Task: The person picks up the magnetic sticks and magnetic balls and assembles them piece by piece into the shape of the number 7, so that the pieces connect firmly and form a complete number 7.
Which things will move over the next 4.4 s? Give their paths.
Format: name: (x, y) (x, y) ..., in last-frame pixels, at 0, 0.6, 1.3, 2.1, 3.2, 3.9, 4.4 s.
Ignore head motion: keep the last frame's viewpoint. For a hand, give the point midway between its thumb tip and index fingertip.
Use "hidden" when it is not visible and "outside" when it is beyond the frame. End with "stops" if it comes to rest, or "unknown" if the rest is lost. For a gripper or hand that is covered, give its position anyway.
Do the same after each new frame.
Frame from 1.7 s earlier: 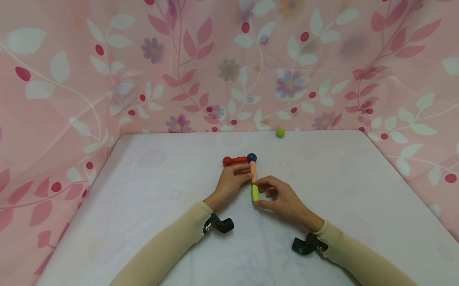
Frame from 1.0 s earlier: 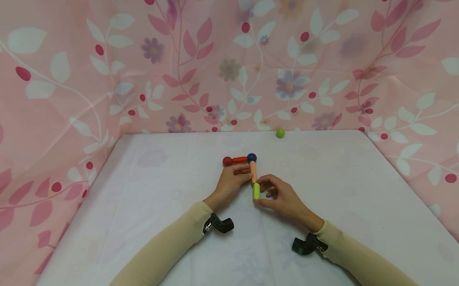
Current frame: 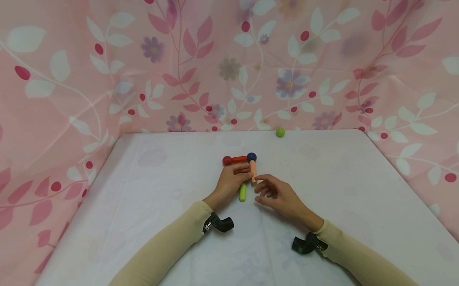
yellow-green magnetic stick: (243, 192) (239, 193) (245, 199) (254, 201) (256, 194) (255, 191) (255, 190)
right hand: (254, 191) (246, 195) (244, 202) (249, 204) (254, 196) (254, 194) (254, 191)

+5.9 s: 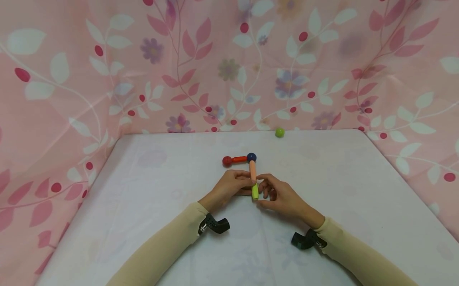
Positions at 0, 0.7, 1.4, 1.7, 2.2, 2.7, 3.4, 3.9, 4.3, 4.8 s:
right hand: (255, 192) (263, 181) (279, 149) (282, 137) (281, 133) stops

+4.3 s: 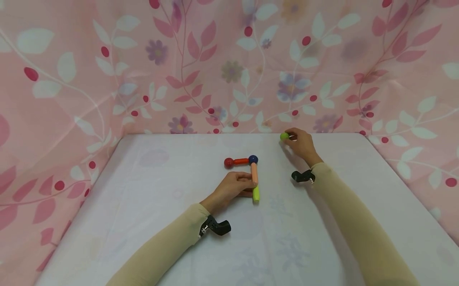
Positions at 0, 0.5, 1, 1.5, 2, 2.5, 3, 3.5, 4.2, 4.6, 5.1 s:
green magnetic ball: (285, 137) (283, 137) (279, 141) (277, 147) (274, 159) (271, 167) (270, 175) (269, 184) (265, 194) (262, 197) (261, 200)
right hand: (284, 136) (282, 136) (278, 140) (276, 147) (273, 159) (270, 168) (268, 176) (267, 185) (264, 196) (262, 201) (261, 203)

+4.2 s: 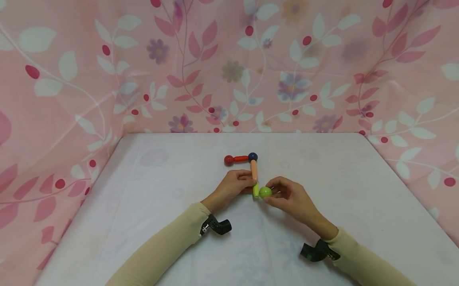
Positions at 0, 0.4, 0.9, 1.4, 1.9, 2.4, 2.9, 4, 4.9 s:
green magnetic ball: (265, 193) (263, 196) (262, 199) (261, 201) (259, 202) (258, 203) (258, 204) (258, 206) (252, 204)
left hand: (255, 179) (254, 179) (255, 178) (255, 179) (255, 179) (252, 177) (246, 173) (226, 158) (227, 159)
right hand: (264, 195) (262, 200) (261, 202) (259, 204) (259, 205) (258, 205) (258, 207) (258, 208) (253, 207)

